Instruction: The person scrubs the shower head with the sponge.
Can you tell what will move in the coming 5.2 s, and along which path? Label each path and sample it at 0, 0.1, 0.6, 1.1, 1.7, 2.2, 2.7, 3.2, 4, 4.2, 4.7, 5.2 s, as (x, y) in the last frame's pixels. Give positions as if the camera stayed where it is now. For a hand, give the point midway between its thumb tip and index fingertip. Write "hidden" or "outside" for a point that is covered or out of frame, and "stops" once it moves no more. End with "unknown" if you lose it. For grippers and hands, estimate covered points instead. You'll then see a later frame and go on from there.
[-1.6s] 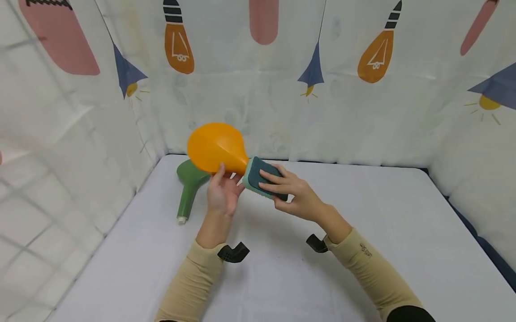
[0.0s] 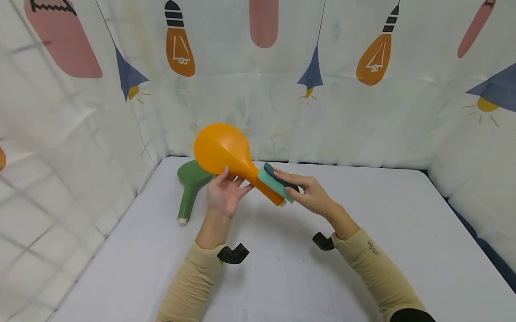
orange shower head: (234, 159) (239, 161) (222, 159) (233, 161) (227, 160) (248, 166) (236, 161) (252, 164) (239, 160) (245, 163) (237, 161) (238, 164)
teal green sponge: (277, 182) (277, 179) (273, 186) (263, 174) (277, 188) (270, 178) (272, 197) (272, 178) (279, 188) (273, 180) (271, 206) (278, 197)
left hand: (220, 161) (223, 162) (207, 160) (223, 162) (215, 158) (236, 166) (221, 160) (239, 165) (226, 160) (232, 162) (224, 161) (234, 168)
right hand: (272, 183) (269, 180) (266, 198) (253, 192) (270, 205) (261, 195) (266, 214) (264, 197) (271, 205) (265, 199) (264, 225) (269, 213)

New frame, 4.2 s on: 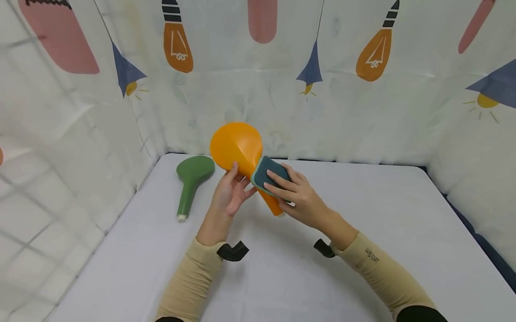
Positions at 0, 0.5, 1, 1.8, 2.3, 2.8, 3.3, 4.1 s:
orange shower head: (244, 160) (236, 158) (237, 162) (243, 167) (242, 176) (240, 179) (235, 183) (234, 185)
teal green sponge: (272, 177) (269, 203) (276, 194) (313, 166) (341, 161) (359, 166) (373, 175) (385, 183)
left hand: (231, 159) (222, 158) (232, 165) (235, 171) (234, 178) (227, 182) (221, 187) (220, 189)
right hand: (263, 196) (263, 222) (267, 210) (303, 172) (331, 165) (349, 167) (364, 174) (376, 186)

